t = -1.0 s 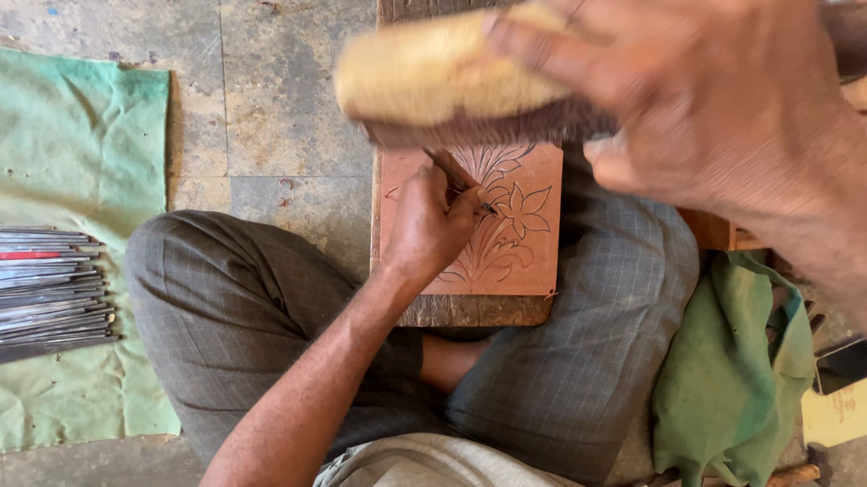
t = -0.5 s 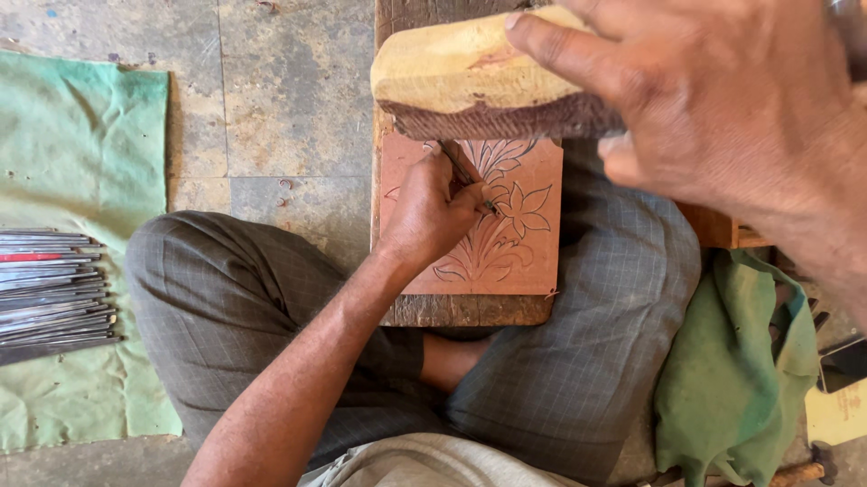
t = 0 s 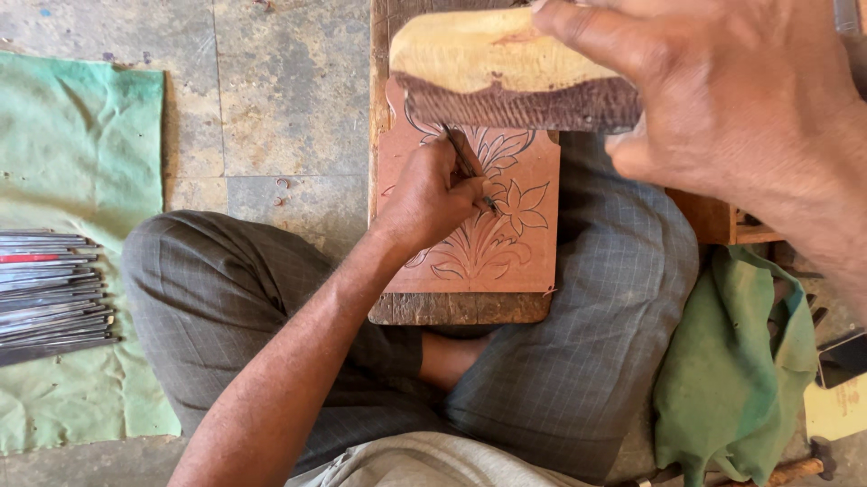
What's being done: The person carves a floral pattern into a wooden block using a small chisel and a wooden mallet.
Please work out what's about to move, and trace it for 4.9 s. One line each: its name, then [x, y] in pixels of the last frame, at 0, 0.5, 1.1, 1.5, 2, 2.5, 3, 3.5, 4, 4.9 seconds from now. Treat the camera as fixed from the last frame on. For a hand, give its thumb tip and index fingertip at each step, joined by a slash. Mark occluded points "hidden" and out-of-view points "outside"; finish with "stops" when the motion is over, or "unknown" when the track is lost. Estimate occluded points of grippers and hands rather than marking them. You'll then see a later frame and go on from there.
two-tone wooden mallet: [535, 74] [557, 70] [672, 102] [735, 222] [720, 282] [729, 278] [701, 263] [704, 250] [731, 220] [673, 169]
small thin metal chisel: [469, 164] [475, 163] [432, 187] [508, 170] [587, 212] [585, 215] [588, 213] [581, 202] [577, 186] [561, 161]
left hand: [484, 183]/[473, 180] [483, 182]/[478, 175] [446, 199]/[440, 191] [514, 176]/[517, 154] [537, 212]/[552, 218] [535, 212]/[550, 220] [533, 207]/[548, 215] [531, 203]/[545, 209] [526, 200]/[540, 200] [508, 189]/[522, 189]
right hand: [607, 108]/[567, 10] [621, 114]/[583, 12] [685, 184]/[725, 29] [687, 298]/[735, 221] [671, 349]/[706, 295] [648, 347]/[725, 272] [635, 330]/[757, 261] [638, 324]/[764, 254] [644, 303]/[768, 221] [647, 252]/[737, 156]

